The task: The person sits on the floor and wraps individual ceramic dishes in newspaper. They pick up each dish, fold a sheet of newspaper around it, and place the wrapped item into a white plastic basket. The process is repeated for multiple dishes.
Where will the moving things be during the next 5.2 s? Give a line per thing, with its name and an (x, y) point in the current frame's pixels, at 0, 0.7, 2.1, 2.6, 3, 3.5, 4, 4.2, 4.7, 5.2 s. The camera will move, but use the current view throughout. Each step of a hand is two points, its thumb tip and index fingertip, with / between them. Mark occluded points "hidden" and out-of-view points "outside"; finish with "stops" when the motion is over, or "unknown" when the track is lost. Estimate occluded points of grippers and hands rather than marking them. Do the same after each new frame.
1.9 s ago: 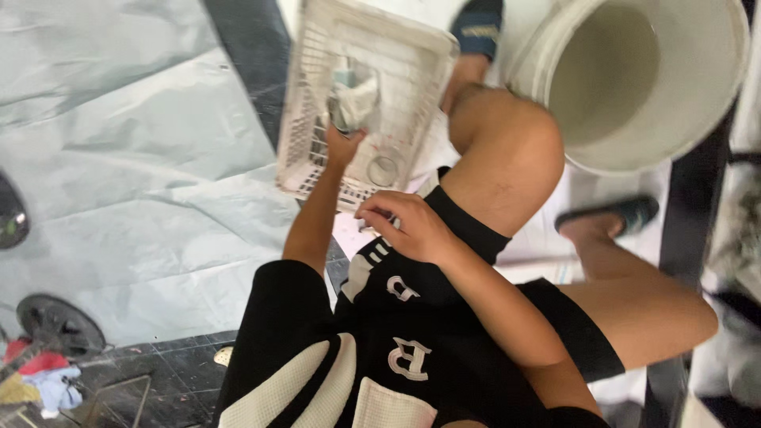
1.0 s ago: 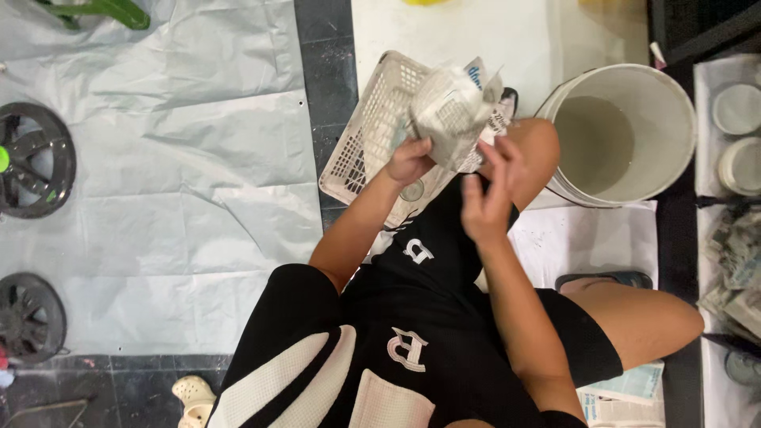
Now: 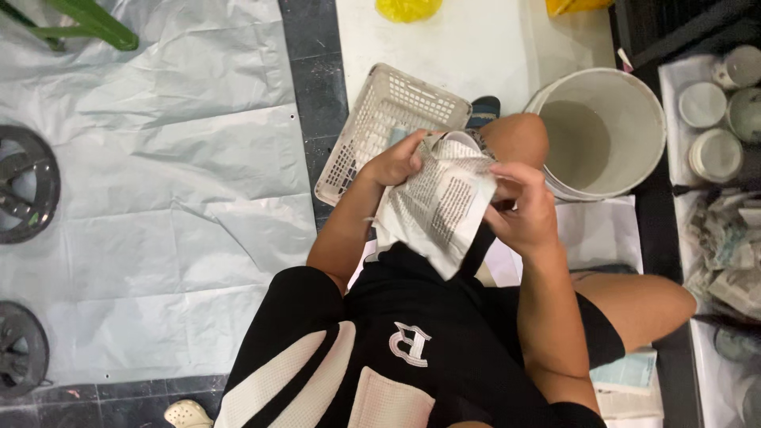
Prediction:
black-and-white newspaper sheet: (438, 208) (536, 162) (586, 289) (561, 265) (636, 254) (615, 239) (571, 258) (636, 224) (644, 223) (625, 215)
blue ceramic cup: (457, 145) (712, 274) hidden hidden hidden hidden hidden hidden hidden hidden
left hand: (418, 161)/(445, 135) (595, 143)/(634, 173) (622, 295)/(624, 318) (626, 278)/(613, 287) (652, 255)/(670, 220) (618, 225)/(627, 213) (570, 228)/(565, 226) (602, 202)/(606, 202) (603, 206)/(607, 200) (604, 203)/(609, 192)
right hand: (477, 196)/(500, 167) (712, 308)/(752, 308) unknown

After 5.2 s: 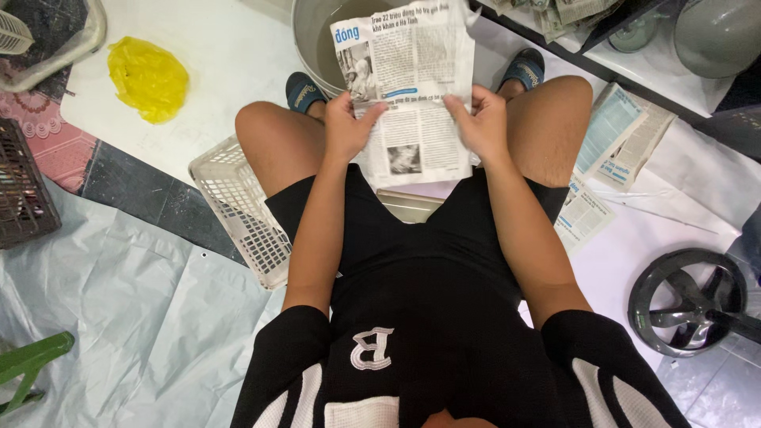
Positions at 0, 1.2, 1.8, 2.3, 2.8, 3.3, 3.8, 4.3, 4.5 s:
black-and-white newspaper sheet: (407, 95) (433, 135) (424, 141) (434, 146) (435, 107) (429, 103) (426, 129) (418, 135) (421, 142)
left hand: (384, 106)/(379, 96) (392, 159)/(404, 132) (409, 118)/(408, 112) (399, 126)/(388, 129) (413, 107)/(413, 100) (401, 124)/(402, 109) (382, 115)/(388, 116) (387, 112)/(394, 97) (412, 119)/(411, 114)
right hand: (447, 100)/(447, 95) (457, 103)/(477, 68) (439, 110)/(439, 105) (466, 96)/(470, 93) (450, 102)/(493, 65) (446, 105)/(445, 95) (457, 112)/(447, 113) (438, 121)/(440, 115) (430, 121)/(444, 98)

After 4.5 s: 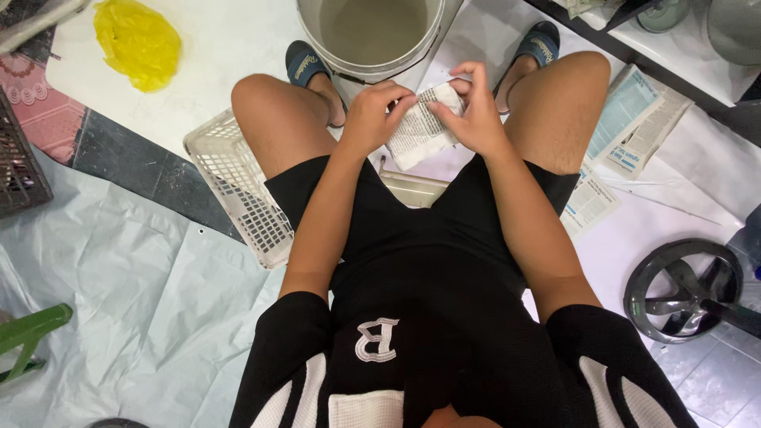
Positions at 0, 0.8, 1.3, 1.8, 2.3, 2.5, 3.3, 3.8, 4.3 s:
black-and-white newspaper sheet: (423, 125) (424, 135) (434, 84) (431, 100) (433, 102) (431, 105) (437, 118) (428, 103) (429, 103)
left hand: (414, 101)/(413, 95) (420, 119)/(416, 116) (410, 93)/(413, 83) (394, 94)/(404, 95) (396, 98)/(408, 97) (394, 100)/(408, 85) (418, 114)/(424, 109) (417, 109)/(413, 101) (403, 104)/(418, 102)
right hand: (433, 104)/(449, 79) (436, 99)/(435, 88) (447, 88)/(445, 76) (464, 86)/(452, 76) (468, 78)/(441, 80) (441, 92)/(436, 83) (447, 91)/(446, 86) (435, 110)/(437, 96) (440, 100)/(435, 82)

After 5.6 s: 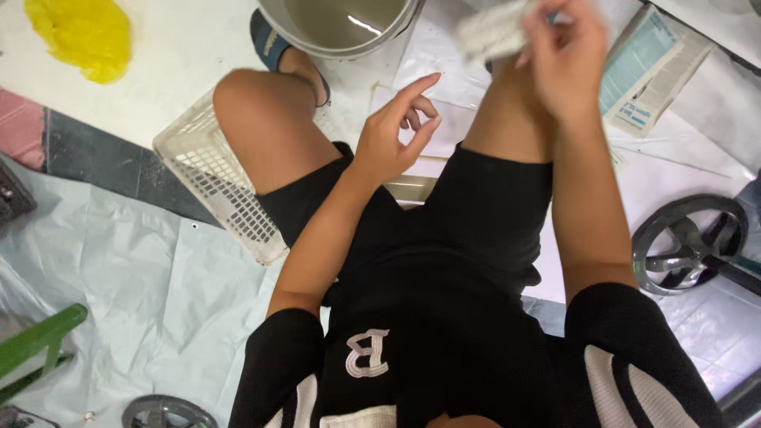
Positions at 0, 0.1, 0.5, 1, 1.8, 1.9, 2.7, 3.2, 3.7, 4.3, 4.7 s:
newspaper sheet with light blue panels: hidden hidden hidden hidden (228, 206) (228, 206) (250, 150) (262, 143) (188, 181) (374, 171) (399, 153)
left hand: (435, 123)/(435, 78) (448, 124)/(453, 76) (460, 130)/(475, 87) (459, 131)/(471, 103) (171, 204)/(180, 200) (162, 214)/(190, 223) (255, 155)/(231, 155) (260, 136)/(243, 141) (177, 182)/(178, 159) (365, 212)/(357, 165) (394, 198)/(390, 148)

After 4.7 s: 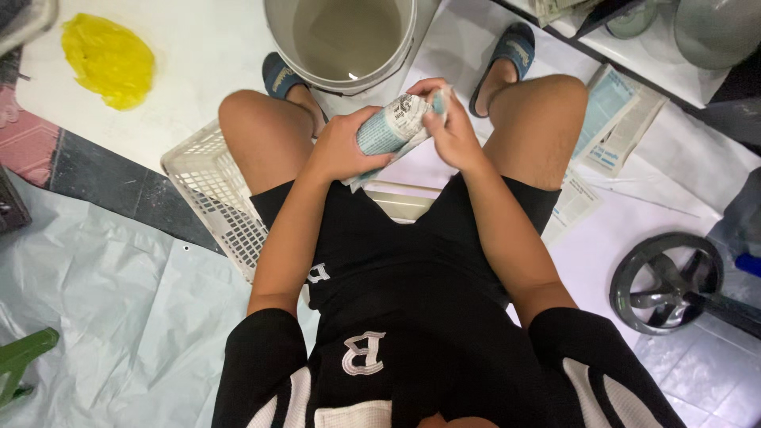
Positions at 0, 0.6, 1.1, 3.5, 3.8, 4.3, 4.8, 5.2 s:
newspaper sheet with light blue panels: (395, 128) (370, 123) (411, 115) (401, 112) (398, 116) (403, 126) (415, 79) (411, 86)
left hand: (391, 160)/(387, 116) (340, 109)/(361, 106) (369, 117)/(385, 104) (384, 95)/(380, 68) (379, 92)/(375, 43) (371, 75)/(351, 31) (370, 54)/(364, 34) (365, 74)/(366, 61)
right hand: (422, 112)/(414, 96) (403, 107)/(393, 89) (448, 100)/(434, 76) unknown

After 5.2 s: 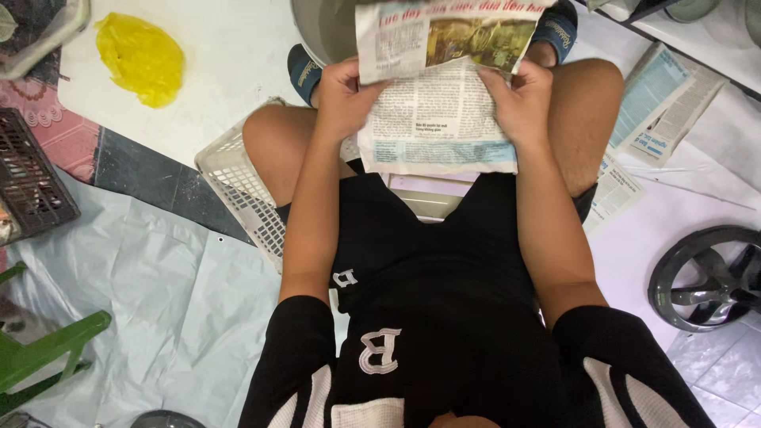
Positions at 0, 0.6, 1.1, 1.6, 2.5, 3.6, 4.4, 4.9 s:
newspaper sheet with light blue panels: (440, 89) (428, 101) (419, 108) (420, 124) (424, 128) (429, 67) (429, 101) (432, 98)
left hand: (391, 80)/(393, 67) (368, 81)/(369, 90) (406, 96)/(402, 76) (415, 96)/(413, 91) (427, 106)/(421, 103) (399, 76)/(398, 65) (380, 87)/(394, 91) (380, 86)/(403, 70)
right hand: (484, 72)/(483, 66) (498, 80)/(473, 85) (452, 97)/(461, 94) (454, 91)/(450, 85) (460, 97)/(454, 86) (458, 78)/(456, 71) (477, 79)/(462, 75) (458, 84)/(461, 76)

